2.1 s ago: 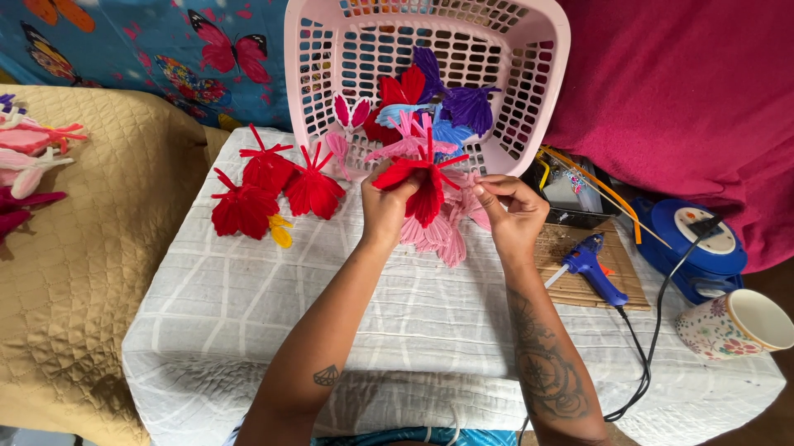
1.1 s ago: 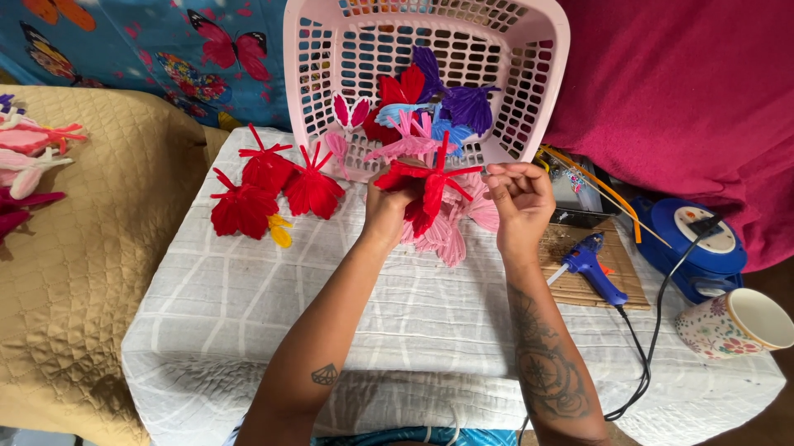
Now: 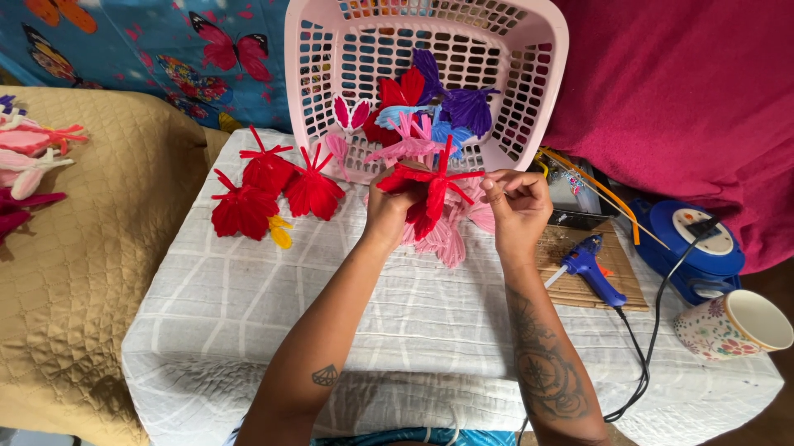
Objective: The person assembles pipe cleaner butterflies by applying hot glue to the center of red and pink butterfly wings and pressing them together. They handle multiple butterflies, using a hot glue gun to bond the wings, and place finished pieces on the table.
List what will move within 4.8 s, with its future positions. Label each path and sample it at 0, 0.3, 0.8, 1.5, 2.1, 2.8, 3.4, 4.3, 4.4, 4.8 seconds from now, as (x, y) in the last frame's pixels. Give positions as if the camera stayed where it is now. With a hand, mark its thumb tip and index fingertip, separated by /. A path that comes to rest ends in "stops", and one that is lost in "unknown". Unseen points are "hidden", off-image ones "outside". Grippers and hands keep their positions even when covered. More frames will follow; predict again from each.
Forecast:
red pipe cleaner butterfly: (429, 192) (429, 192) (431, 199) (444, 232) (410, 207) (427, 229) (431, 233) (439, 201) (439, 199) (434, 186)
left hand: (431, 198)/(435, 181) (432, 199)/(438, 182) (433, 201)/(441, 186) (441, 219)/(450, 212) (407, 205)/(416, 191) (422, 222)/(437, 213) (427, 227)/(445, 219) (430, 187)/(442, 179) (432, 187)/(442, 170) (427, 191)/(431, 162)
right hand: (487, 177)/(508, 185) (483, 179)/(499, 188) (485, 181)/(482, 175) (455, 209)/(454, 189) (541, 167)/(542, 155) (459, 212)/(458, 190) (468, 196)/(466, 189) (450, 216)/(463, 180) (448, 213)/(466, 173) (478, 210)/(471, 170)

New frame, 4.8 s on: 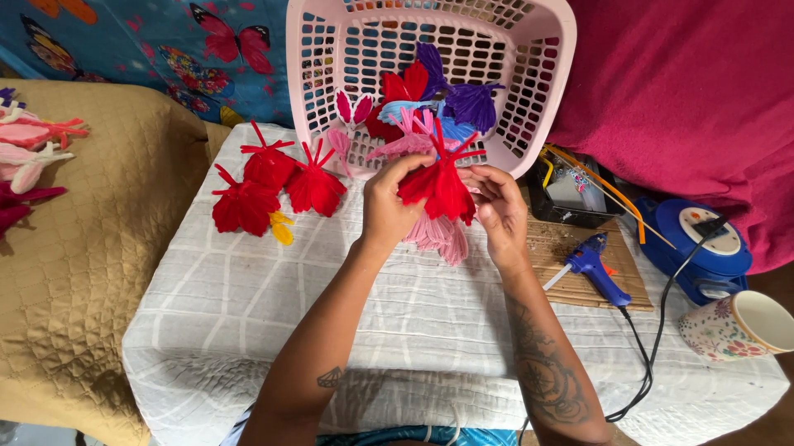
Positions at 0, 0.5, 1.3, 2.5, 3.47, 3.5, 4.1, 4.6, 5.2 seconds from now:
red pipe cleaner butterfly: (439, 182) (450, 177) (454, 168) (432, 197) (404, 183) (401, 179) (371, 173) (363, 178) (276, 254)
left hand: (432, 187)/(436, 158) (424, 166)/(439, 157) (431, 165)/(422, 131) (431, 179)/(431, 169) (398, 159)/(405, 152) (393, 151)/(402, 146) (349, 139)/(378, 136) (319, 127)/(357, 136) (293, 226)/(258, 209)
right hand: (484, 207)/(477, 166) (496, 183)/(478, 169) (474, 179)/(469, 165) (487, 176)/(488, 164) (603, 169)/(586, 184) (607, 169)/(589, 184) (604, 170)/(589, 182) (605, 172)/(589, 182) (593, 170)/(580, 185)

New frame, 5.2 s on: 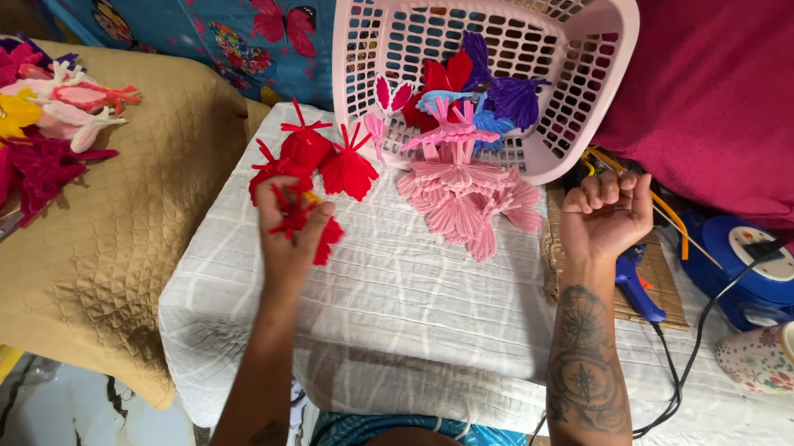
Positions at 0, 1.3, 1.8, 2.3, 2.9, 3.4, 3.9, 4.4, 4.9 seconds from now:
red pipe cleaner butterfly: (310, 230) (263, 225) stops
bright pink pipe cleaner butterfly: (452, 133) (462, 134) (442, 83) (479, 193) (479, 192) (485, 198) (498, 205) (496, 207) (495, 211)
blue hot glue gun: (629, 274) (629, 274) (629, 274) (629, 274) (628, 271) (630, 269) (672, 242) (607, 181) (578, 198)
left hand: (329, 204)/(297, 185) (433, 150)/(445, 117) (412, 75)/(416, 73) (487, 186)/(481, 175) (482, 180)/(474, 180) (481, 179)/(477, 162) (483, 179)/(471, 175) (490, 179)/(476, 176) (490, 178)/(483, 168)
right hand: (643, 175)/(627, 190) (481, 201)/(480, 191) (506, 177)/(509, 162) (502, 194)/(520, 160) (630, 304)/(657, 277) (624, 290)/(648, 275) (646, 251)/(632, 262) (607, 195)/(562, 198) (580, 206)/(543, 220)

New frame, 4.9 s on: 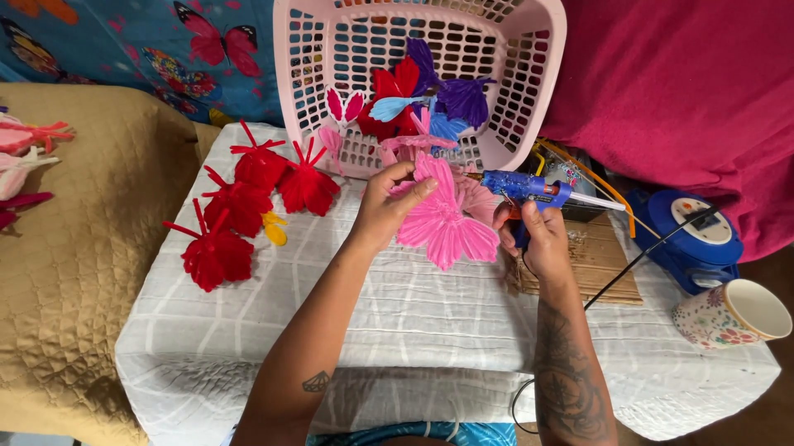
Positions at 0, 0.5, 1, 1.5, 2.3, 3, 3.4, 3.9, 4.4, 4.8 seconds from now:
blue hot glue gun: (526, 192) (521, 195) (518, 197) (516, 199) stops
left hand: (440, 182)/(433, 173) (436, 180)/(432, 178) (436, 181)/(432, 178) (436, 179)/(431, 178) (432, 179)/(429, 177) (429, 177)/(426, 174) stops
right hand: (531, 199)/(499, 216) (521, 203)/(499, 222) (520, 205)/(500, 225) (518, 207)/(501, 230) (516, 208)/(503, 233) stops

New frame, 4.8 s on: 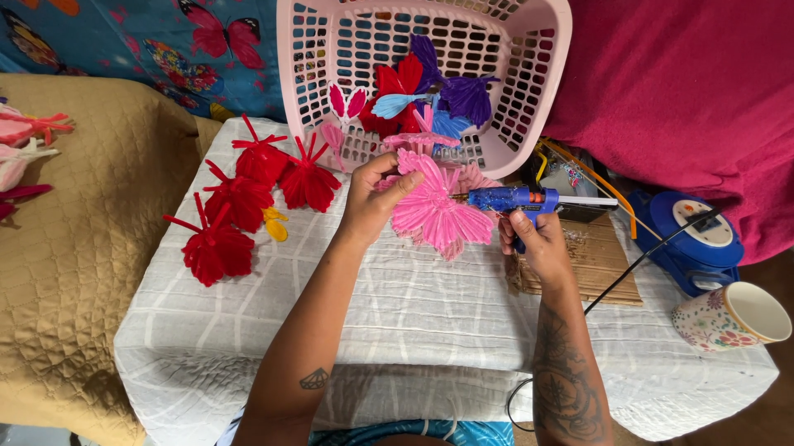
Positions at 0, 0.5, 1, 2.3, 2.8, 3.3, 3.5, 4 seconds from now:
bright pink pipe cleaner butterfly: (438, 206) (434, 203) (430, 182) (430, 177) (438, 163) (448, 175) stops
blue hot glue gun: (514, 202) (510, 203) (538, 206) (585, 259) stops
left hand: (425, 172)/(420, 175) (427, 175)/(423, 177) (409, 163)/(408, 163) (398, 154)/(394, 148) (419, 162)/(409, 149) (441, 190)/(436, 176) (440, 188)/(434, 179) (434, 187)/(430, 156)
right hand: (513, 210)/(507, 234) (507, 210)/(505, 235) (528, 217)/(532, 226) (530, 245)/(538, 202) (461, 171)/(473, 160) (470, 183)/(477, 179) (465, 187)/(470, 182) (469, 188)/(465, 178)

